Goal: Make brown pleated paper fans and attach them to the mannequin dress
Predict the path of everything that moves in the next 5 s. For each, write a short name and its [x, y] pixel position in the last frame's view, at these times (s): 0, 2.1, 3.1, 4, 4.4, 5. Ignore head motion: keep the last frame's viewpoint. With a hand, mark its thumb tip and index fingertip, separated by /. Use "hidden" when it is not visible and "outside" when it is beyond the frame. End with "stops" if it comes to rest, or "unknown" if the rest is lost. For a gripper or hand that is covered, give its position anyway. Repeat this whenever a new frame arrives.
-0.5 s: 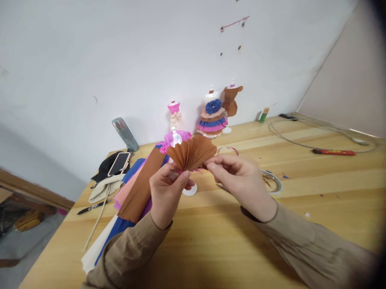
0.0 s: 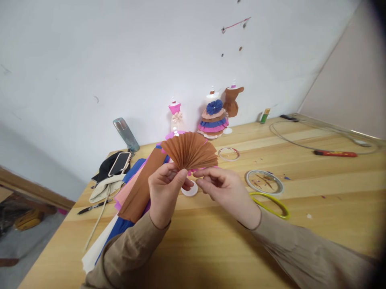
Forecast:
brown pleated paper fan: [190, 151] [190, 146] [199, 144] [191, 149] stops
mini mannequin in magenta ruffled dress: [175, 134] [176, 147] [179, 150] [181, 147] [179, 150] [178, 150]
left hand: [187, 169]/[184, 173] [193, 165]/[183, 152] [191, 166]/[183, 158] [190, 165]/[187, 160] stops
right hand: [196, 180]/[193, 181] [188, 153]/[197, 162] [197, 152]/[208, 163] [190, 156]/[199, 166] [188, 163]/[194, 165] [186, 166]/[191, 165]

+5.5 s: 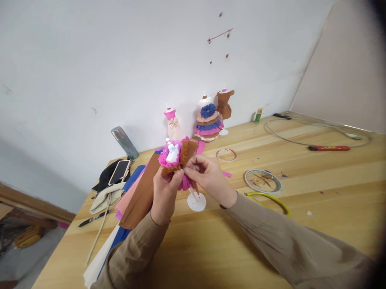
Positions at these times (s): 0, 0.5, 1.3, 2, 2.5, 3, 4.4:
brown pleated paper fan: [185, 155] [184, 157] [178, 157] [177, 160] [178, 159] [189, 171] [196, 153]
mini mannequin in magenta ruffled dress: [173, 157] [172, 158] [168, 156] [167, 159] [167, 155] [172, 160] [180, 161]
left hand: [182, 168]/[181, 166] [182, 169]/[184, 171] [179, 169]/[180, 166] [181, 169]/[182, 164] [181, 170]/[183, 160] [181, 174]/[176, 162] [186, 178]/[187, 165]
right hand: [183, 169]/[189, 171] [184, 171]/[190, 173] [189, 166]/[188, 168] [192, 168]/[188, 173] [188, 170]/[186, 174] [187, 175]/[186, 176] [186, 170]/[196, 169]

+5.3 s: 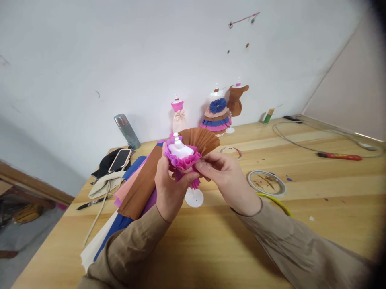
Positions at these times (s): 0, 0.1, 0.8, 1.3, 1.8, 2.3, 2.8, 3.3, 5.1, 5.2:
brown pleated paper fan: [200, 141] [197, 140] [200, 138] [196, 139] [195, 138] [199, 137] [204, 140] [205, 141] [210, 151] [210, 151]
mini mannequin in magenta ruffled dress: [182, 157] [183, 158] [187, 157] [185, 159] [186, 158] [185, 157] [189, 159] [188, 160] [190, 170] [189, 169]
left hand: [198, 171]/[179, 158] [196, 171]/[177, 157] [191, 165]/[176, 141] [191, 171]/[189, 152] [191, 170]/[189, 156] [190, 166]/[191, 155] [192, 170]/[191, 158] [191, 170]/[191, 163] unknown

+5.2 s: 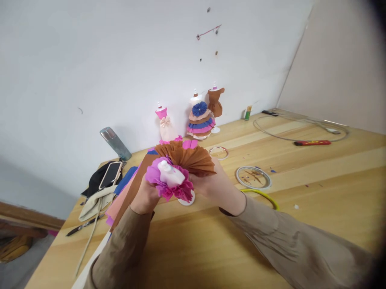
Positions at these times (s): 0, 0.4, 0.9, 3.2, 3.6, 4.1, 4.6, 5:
brown pleated paper fan: [189, 157] [190, 156] [186, 153] [179, 148] [178, 148] [182, 147] [184, 149] [181, 146]
mini mannequin in magenta ruffled dress: [172, 178] [171, 177] [168, 172] [164, 169] [161, 165] [165, 165] [162, 161] [162, 162]
left hand: [161, 175]/[169, 168] [166, 181]/[168, 168] [172, 185]/[165, 161] [160, 148]/[167, 156] [159, 150]/[160, 152] [166, 151]/[168, 153] [161, 149]/[164, 144] [162, 152]/[162, 148]
right hand: [177, 172]/[179, 173] [177, 171]/[174, 170] [177, 169]/[179, 171] [171, 164]/[179, 170] [171, 162]/[176, 167] [171, 152]/[169, 149] [173, 156]/[175, 157] [171, 158]/[170, 151]

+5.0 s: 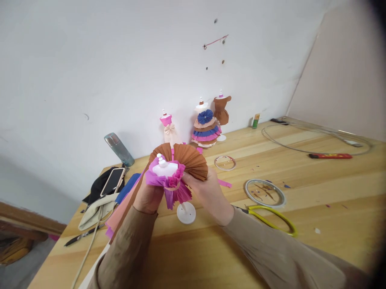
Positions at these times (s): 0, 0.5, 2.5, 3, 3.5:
brown pleated paper fan: [187, 158] [189, 158] [166, 172] [167, 181] [166, 182]
mini mannequin in magenta ruffled dress: [166, 175] [170, 175] [167, 165] [168, 167] hidden
left hand: [167, 164]/[167, 159] [162, 177]/[161, 174] [163, 178]/[169, 176] [176, 188]/[171, 175] unknown
right hand: [177, 171]/[176, 163] [180, 169]/[180, 162] [185, 184]/[180, 193] [178, 189]/[166, 185] [178, 186]/[167, 186]

